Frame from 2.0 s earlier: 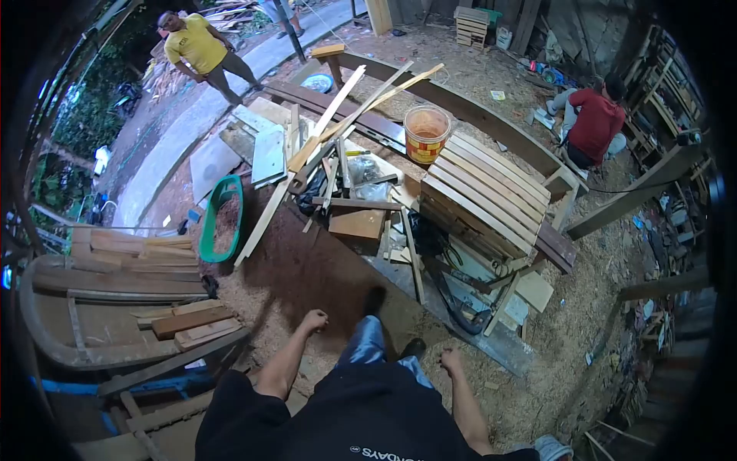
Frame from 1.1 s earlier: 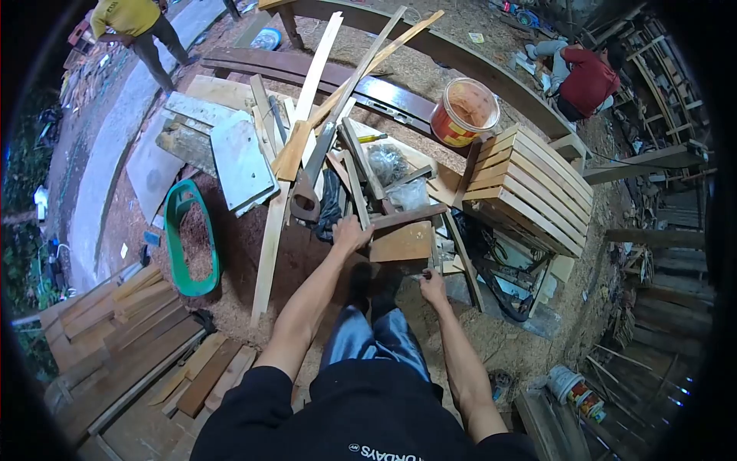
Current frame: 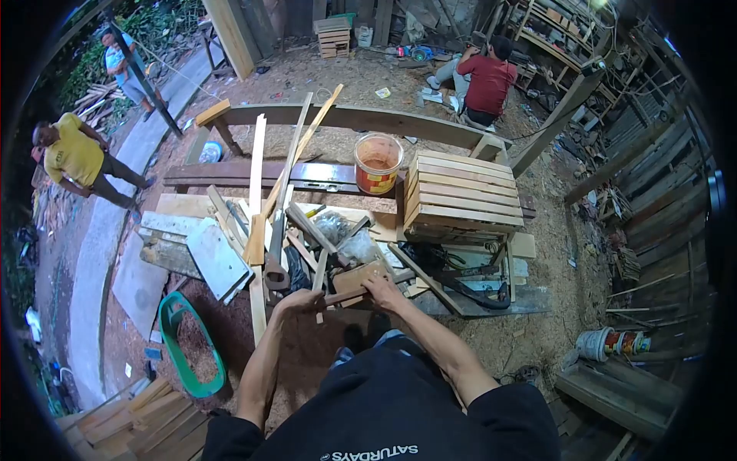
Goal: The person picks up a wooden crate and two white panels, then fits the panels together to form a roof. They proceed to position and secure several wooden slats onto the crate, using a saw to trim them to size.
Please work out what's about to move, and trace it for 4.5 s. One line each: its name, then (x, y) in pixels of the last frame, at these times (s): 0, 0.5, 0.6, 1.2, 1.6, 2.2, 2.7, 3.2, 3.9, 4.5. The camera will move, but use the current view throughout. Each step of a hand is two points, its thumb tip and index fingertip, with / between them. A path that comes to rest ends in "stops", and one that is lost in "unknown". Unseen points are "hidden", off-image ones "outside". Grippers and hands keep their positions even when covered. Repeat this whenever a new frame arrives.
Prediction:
dark brown wooden slat: (368, 288) (381, 294) (386, 293) (434, 304) (453, 293) (398, 276) (352, 259) (345, 242) (351, 263) (351, 263)
pale thin wooden slat: (320, 278) (315, 279) (314, 279) (362, 284) (392, 278) (336, 271) (287, 261) (282, 265) (287, 262) (287, 259)
short reddish wooden slat: (302, 251) (302, 251) (302, 251) (302, 251) (302, 251) (302, 251) (302, 251) (302, 251) (317, 250) (346, 258)
left hand: (321, 293)/(320, 307) (316, 295)/(320, 304) (312, 293)/(318, 302) (357, 302)/(362, 313) (388, 306)/(388, 309) (329, 297)/(332, 297) (276, 281)/(282, 293) (270, 268)/(283, 281) (286, 275)/(287, 279) (317, 238)/(320, 234)
right hand: (369, 297)/(364, 283) (398, 309)/(402, 296) (402, 307)/(407, 296) (443, 311)/(448, 301) (466, 313)/(472, 302) (404, 291)/(410, 280) (346, 266)/(354, 258) (326, 257)/(327, 249) (324, 277)/(324, 275) (361, 276)/(365, 271)

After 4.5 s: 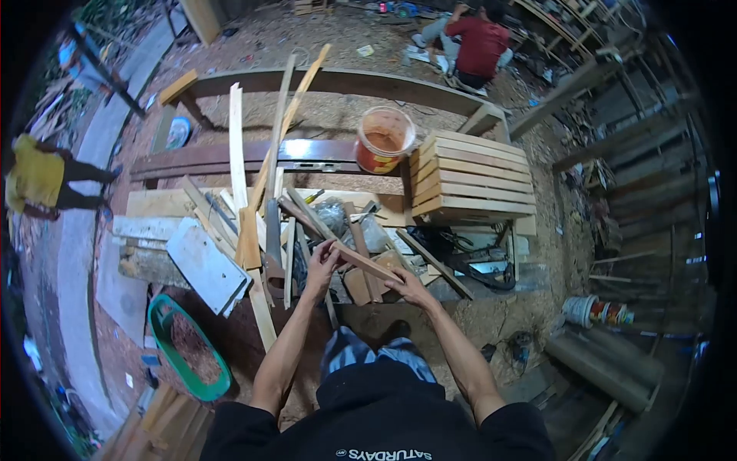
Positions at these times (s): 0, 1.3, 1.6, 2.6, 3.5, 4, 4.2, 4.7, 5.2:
short reddish wooden slat: (367, 264) (439, 293) (450, 282) (538, 248) (534, 198) (523, 189) (510, 187) (512, 190) (516, 179)
long grey-brown wooden slat: (434, 264) (434, 262) (472, 262) (545, 265) (541, 214) (542, 196) (537, 189) (533, 200) (535, 199)
left hand: (334, 248)/(334, 240) (426, 274)/(427, 279) (442, 260)/(448, 262) (547, 235)/(540, 228) (544, 205)/(533, 200) (518, 170)/(505, 160) (510, 165)/(497, 158) (517, 166)/(506, 156) (520, 155)/(506, 152)
right hand: (385, 284)/(387, 275) (457, 278)/(458, 272) (494, 281)/(490, 277) (555, 278)/(549, 261) (552, 236)/(547, 226) (551, 210)/(546, 203) (542, 201)/(540, 195) (531, 202)/(536, 194) (533, 201)/(537, 195)

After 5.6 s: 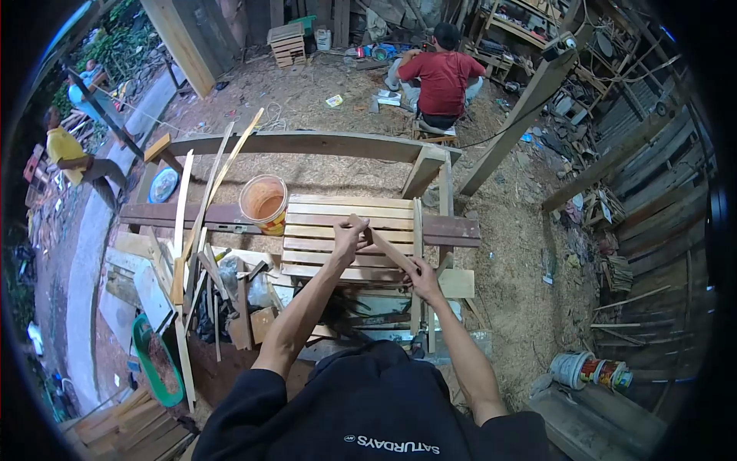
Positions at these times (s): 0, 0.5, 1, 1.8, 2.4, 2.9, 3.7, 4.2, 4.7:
short reddish wooden slat: (387, 247) (368, 264) (332, 246) (318, 244) (286, 240) (287, 230) stops
left hand: (365, 218)/(354, 222) (351, 273)/(352, 264) (331, 255)/(325, 252) (324, 252)/(314, 244) (292, 245)/(282, 237) (291, 239)/(281, 231) (291, 246)/(283, 240) (289, 244)/(283, 242) (318, 258)/(310, 247)
right hand: (406, 264)/(404, 260) (398, 262)/(399, 261) (414, 273)/(426, 255) (413, 268)/(424, 253) (411, 265)/(424, 254) (410, 266)/(424, 250) (411, 265)/(423, 253) (415, 263)/(422, 252) (415, 273)/(423, 264)

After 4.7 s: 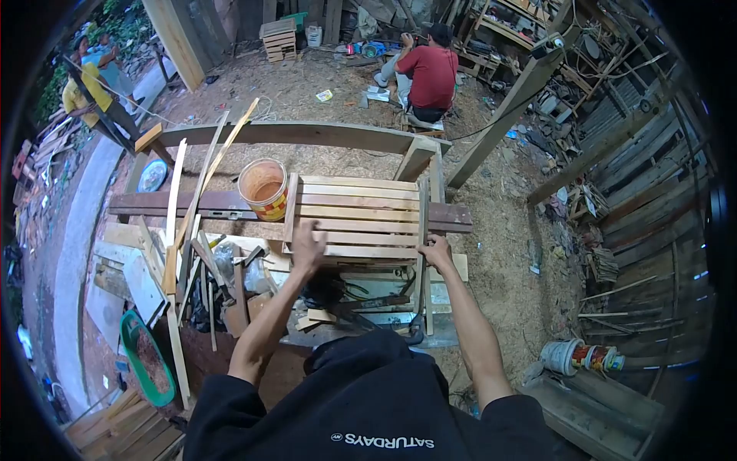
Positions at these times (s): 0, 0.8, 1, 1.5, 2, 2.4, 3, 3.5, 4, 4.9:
long grey-brown wooden slat: (421, 243) (422, 244) (428, 244) (436, 243) (439, 242) (418, 317) (358, 403) (310, 379) (218, 388) (173, 329)
left hand: (324, 233)/(316, 223) (425, 279)/(425, 279) (431, 274)/(430, 274) (442, 269)/(444, 271) (447, 275)/(448, 277) (388, 367)/(386, 362) (389, 393)/(384, 387) (339, 359)/(331, 352) (234, 365)/(227, 361) (178, 307)/(176, 305)
right hand: (417, 248)/(424, 241) (420, 239)/(420, 239) (427, 236)/(424, 239) (432, 244)/(430, 253) (434, 248)/(432, 256) (433, 287)/(429, 286) (405, 379)/(403, 378) (400, 329)/(399, 326) (295, 351)/(298, 343) (173, 307)/(175, 299)

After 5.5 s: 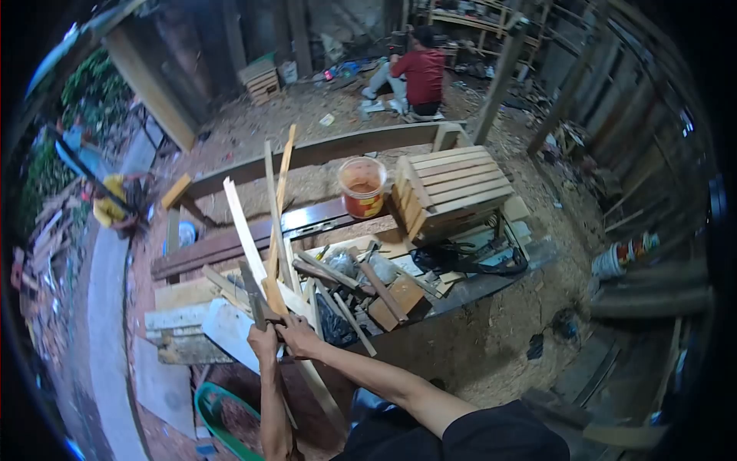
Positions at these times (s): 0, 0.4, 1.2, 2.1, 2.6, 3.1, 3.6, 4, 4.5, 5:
long grey-brown wooden slat: (276, 371) (440, 356) (513, 280) (554, 244) (578, 238) (584, 222) (548, 191) (518, 166) (508, 176) (505, 174)
hand saw with brown handle: (258, 302) (411, 306) (565, 272) (584, 251) (591, 236) (589, 207) (552, 164) (515, 149) (499, 161) (499, 171)
left hand: (269, 322)/(266, 325) (469, 312)/(448, 302) (527, 268)/(524, 259) (564, 234)/(558, 237) (590, 231)/(583, 229) (592, 222)/(584, 217) (556, 190)/(542, 190) (523, 171)/(517, 178) (512, 176)/(509, 179) (507, 171)/(501, 175)
right hand: (289, 343)/(278, 323) (471, 326)/(472, 319) (583, 280)/(582, 291) (601, 256)/(601, 266) (605, 238)/(605, 245) (601, 211)/(605, 215) (566, 168)/(570, 172) (529, 154)/(533, 156) (516, 165)/(516, 165) (517, 173)/(516, 171)

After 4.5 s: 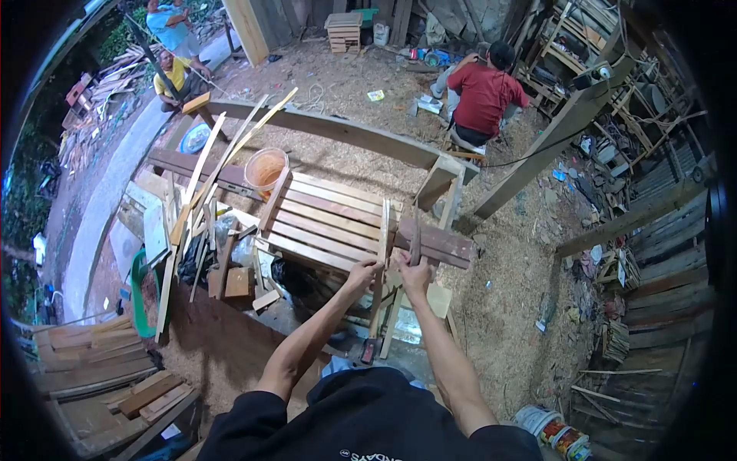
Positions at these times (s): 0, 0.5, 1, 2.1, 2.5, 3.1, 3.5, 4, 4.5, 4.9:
long grey-brown wooden slat: (381, 262) (384, 256) (385, 256) (382, 261) (382, 260) (385, 263) (384, 265) (386, 269) (319, 260) (324, 259)
hand saw with brown handle: (416, 236) (410, 246) (404, 256) (405, 255) (404, 260) (405, 264) (404, 271) stops
left hand: (382, 265)/(384, 266) (386, 255)/(380, 253) (391, 258)/(386, 245) (388, 253)/(385, 252) (389, 252)/(382, 247) (385, 268)/(381, 271) (379, 270)/(381, 269) (374, 276)/(377, 270) (335, 265)/(334, 267) (332, 257)/(332, 260)
right hand: (398, 257)/(406, 257) (393, 267)/(400, 262) (392, 276)/(399, 277) (385, 272)/(398, 272) (386, 276)/(394, 273) (387, 275)/(395, 285) (387, 280)/(391, 284) (388, 291)/(394, 291) (391, 288)/(398, 285) (391, 288)/(398, 286)

